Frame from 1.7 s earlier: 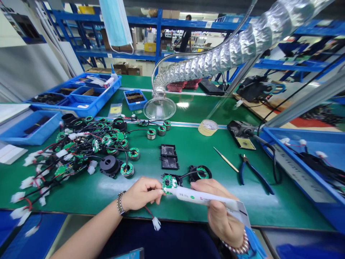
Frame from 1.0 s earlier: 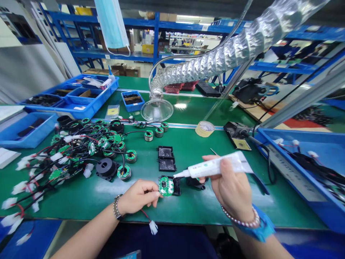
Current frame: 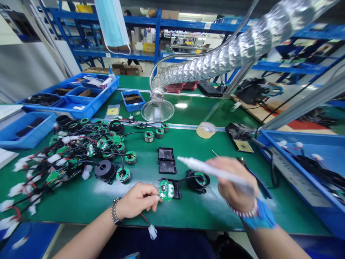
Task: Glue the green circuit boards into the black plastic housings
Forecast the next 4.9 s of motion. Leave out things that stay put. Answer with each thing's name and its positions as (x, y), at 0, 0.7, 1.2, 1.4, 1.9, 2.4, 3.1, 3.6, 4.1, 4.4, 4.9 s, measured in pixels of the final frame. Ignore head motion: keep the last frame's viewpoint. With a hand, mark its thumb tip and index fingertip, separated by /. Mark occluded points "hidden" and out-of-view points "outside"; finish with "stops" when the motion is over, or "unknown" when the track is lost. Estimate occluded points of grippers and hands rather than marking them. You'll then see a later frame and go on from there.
white glue tube: (216, 173) (215, 129) stops
green circuit board wired to black-cased coil: (166, 190) (172, 190) (171, 189) (173, 189) (171, 188) (172, 187) (173, 196) (170, 193) (170, 195) stops
black plastic housing: (175, 190) (175, 190) (175, 190) (176, 191) (174, 190) (173, 188) (175, 198) (174, 196) (176, 198) stops
left hand: (161, 197)/(155, 206) (159, 187)/(166, 193) (167, 183)/(166, 184) (164, 191)/(164, 191) (167, 198)/(168, 193) (168, 197)/(168, 193) (169, 206)/(168, 201) (167, 207)/(169, 201) (156, 190)/(166, 183) (156, 183)/(156, 182) (160, 192)/(158, 194)
right hand: (210, 170)/(207, 163) (191, 187)/(182, 180) (192, 197)/(185, 193) (191, 196)/(185, 193) (185, 189)/(185, 194) (182, 195)/(186, 200) (184, 197)/(187, 201) (177, 205)/(176, 200) (175, 204)/(173, 202) stops

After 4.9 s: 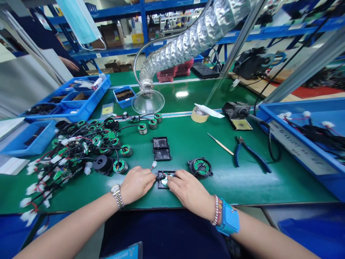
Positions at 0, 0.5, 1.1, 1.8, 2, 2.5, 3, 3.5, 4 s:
green circuit board wired to black-cased coil: (164, 181) (164, 178) (168, 182) (167, 182) (168, 186) (172, 193) (174, 194) (179, 190) (169, 185)
black plastic housing: (167, 180) (166, 180) (169, 181) (168, 182) (168, 186) (173, 196) (175, 197) (179, 193) (171, 188)
left hand: (155, 177)/(155, 180) (153, 179)/(153, 184) (165, 189)/(171, 177) (166, 191)/(170, 178) (166, 196)/(172, 175) (183, 196)/(176, 186) (181, 198)/(176, 187) (190, 196)/(179, 185) (183, 188)/(177, 180)
right hand: (171, 185)/(169, 186) (166, 187)/(162, 178) (198, 176)/(187, 159) (199, 179)/(190, 162) (188, 181)/(187, 181) (190, 184)/(186, 185) (190, 188)/(187, 192) (188, 196)/(196, 200) (203, 194)/(185, 173)

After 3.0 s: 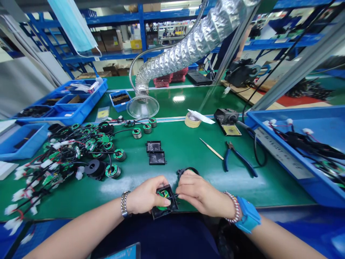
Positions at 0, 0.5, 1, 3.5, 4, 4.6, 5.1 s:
green circuit board wired to black-cased coil: (163, 199) (168, 194) (159, 190) hidden hidden hidden hidden
black plastic housing: (164, 201) (168, 198) (160, 192) hidden hidden hidden hidden
black plastic housing: (157, 158) (157, 158) (157, 158) (157, 158) (157, 158) (159, 180) (159, 183)
green circuit board wired to coil: hidden hidden hidden hidden (105, 143) (105, 143) (98, 143)
left hand: (170, 203)/(167, 191) (178, 200)/(169, 190) (172, 192)/(167, 184) (165, 199)/(172, 193) (162, 204)/(165, 196) (68, 176)/(72, 166) (75, 149)/(80, 142)
right hand: (179, 193)/(177, 196) (176, 201)/(185, 204) (192, 198)/(176, 178) unknown

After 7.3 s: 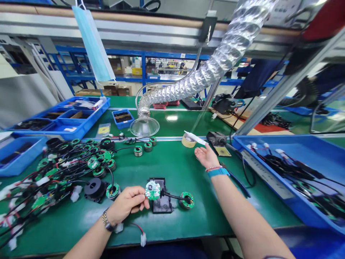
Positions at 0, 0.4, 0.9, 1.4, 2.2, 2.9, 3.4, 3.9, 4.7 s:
white glue tube: (197, 140) (205, 137) (194, 179) (194, 192) (191, 204) (195, 209) (183, 213) (194, 176) (203, 149)
green circuit board wired to coil: (153, 191) (155, 192) (157, 197) (159, 197) (159, 198) (159, 198) (160, 198) (159, 199) (153, 201)
left hand: (147, 194)/(146, 200) (147, 196)/(145, 202) (146, 203)/(146, 206) (146, 204)/(145, 208) (146, 205)/(145, 209) (145, 205)/(145, 208) (145, 206)/(145, 208) (145, 205)/(145, 209) (143, 199)/(147, 203)
right hand: (204, 141)/(199, 143) (216, 141)/(210, 139) (198, 168)/(183, 169) (191, 188)/(177, 184) (186, 203)/(171, 194) (186, 214)/(172, 199) (174, 221)/(161, 205) unknown

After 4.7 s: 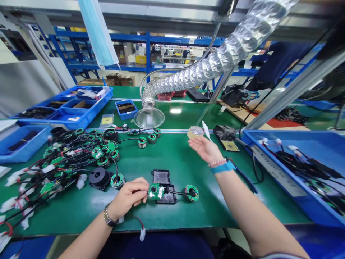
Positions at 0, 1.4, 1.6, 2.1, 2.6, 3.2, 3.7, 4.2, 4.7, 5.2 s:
green circuit board wired to coil: (156, 192) (169, 199) (170, 200) (171, 200) (171, 200) (167, 200) (167, 200) (169, 196) (168, 198) (167, 200)
left hand: (148, 190)/(151, 194) (166, 207)/(168, 200) (168, 206)/(169, 201) (167, 210)/(170, 200) (167, 209)/(169, 202) (157, 202)/(163, 193) (157, 195)/(157, 198) (156, 196)/(159, 197) (158, 194)/(157, 199) (151, 204)/(157, 201)
right hand: (199, 136)/(193, 135) (181, 192)/(180, 194) (183, 194)/(183, 197) (185, 199)/(184, 204) (182, 201)/(182, 205) (174, 208)/(170, 202) (174, 207)/(170, 202) (169, 207)/(163, 195) (169, 206)/(163, 197) (169, 211)/(165, 199)

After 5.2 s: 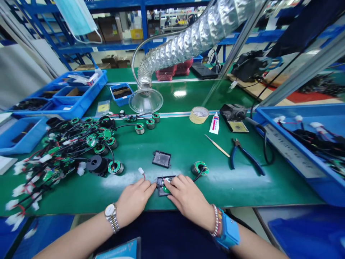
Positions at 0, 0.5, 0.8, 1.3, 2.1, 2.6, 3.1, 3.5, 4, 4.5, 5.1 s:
white glue tube: (215, 124) (215, 124) (215, 124) (215, 124) (215, 124) (215, 124) (210, 125) (204, 127) (231, 129) (235, 132) (211, 139)
black plastic housing: (167, 186) (167, 188) (161, 207) stops
black plastic housing: (162, 159) (162, 159) (162, 159) (161, 170) (163, 175) stops
green circuit board wired to coil: (167, 185) (167, 189) (161, 207) stops
green circuit board wired to coil: (92, 140) (92, 140) (92, 140) (92, 140) (74, 127) (157, 162) (157, 156) (159, 167) (158, 160) (156, 149) (159, 156)
left hand: (149, 190)/(156, 186) (158, 201)/(161, 178) (154, 227)/(155, 195) (91, 170)/(94, 161) (52, 125)/(60, 122) (143, 169)/(148, 159) (151, 159)/(150, 161) (151, 165)/(155, 168) (154, 164)/(153, 168) (153, 153)/(152, 157) (154, 161)/(157, 169)
right hand: (168, 195)/(164, 185) (200, 179)/(192, 165) (199, 198)/(190, 179) (164, 174)/(153, 163) (126, 152)/(118, 140) (194, 146)/(189, 134) unknown

